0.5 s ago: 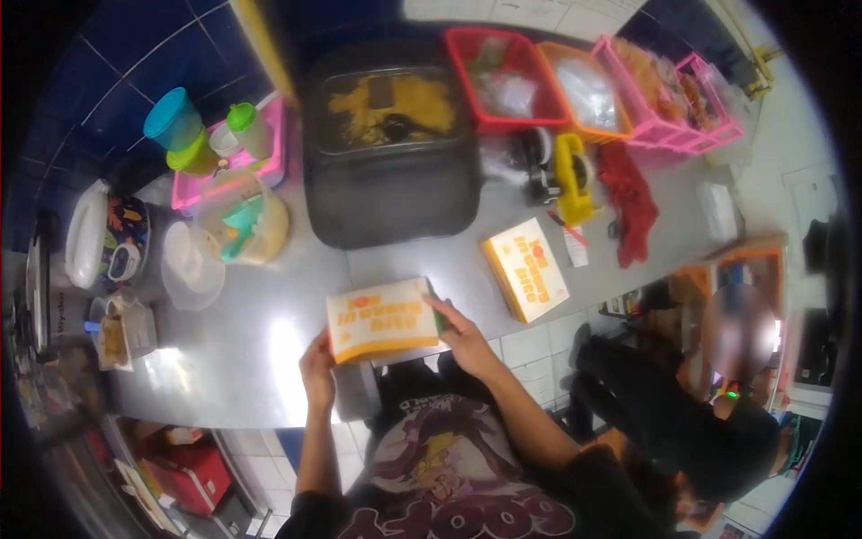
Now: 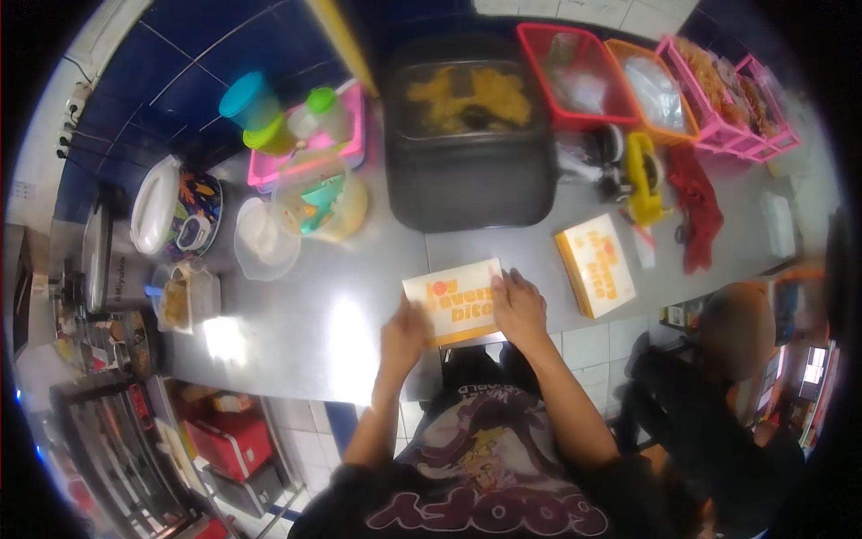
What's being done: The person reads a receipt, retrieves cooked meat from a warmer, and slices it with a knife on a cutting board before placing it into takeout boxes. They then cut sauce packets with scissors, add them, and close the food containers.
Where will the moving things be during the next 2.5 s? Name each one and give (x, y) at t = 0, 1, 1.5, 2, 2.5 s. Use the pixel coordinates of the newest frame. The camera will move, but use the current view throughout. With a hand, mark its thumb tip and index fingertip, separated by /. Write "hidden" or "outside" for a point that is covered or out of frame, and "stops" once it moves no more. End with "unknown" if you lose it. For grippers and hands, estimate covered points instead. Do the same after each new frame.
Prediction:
white and orange takeout box: (455, 303) (514, 293) (552, 303) (539, 301) (525, 306)
left hand: (416, 305)/(410, 294) (488, 315)/(527, 275) (672, 198)/(661, 201) (660, 240)/(653, 241) (523, 336)/(520, 349)
right hand: (496, 283)/(503, 270) (517, 333)/(518, 284) (558, 327)/(555, 287) (550, 332)/(541, 289) (547, 339)/(537, 296)

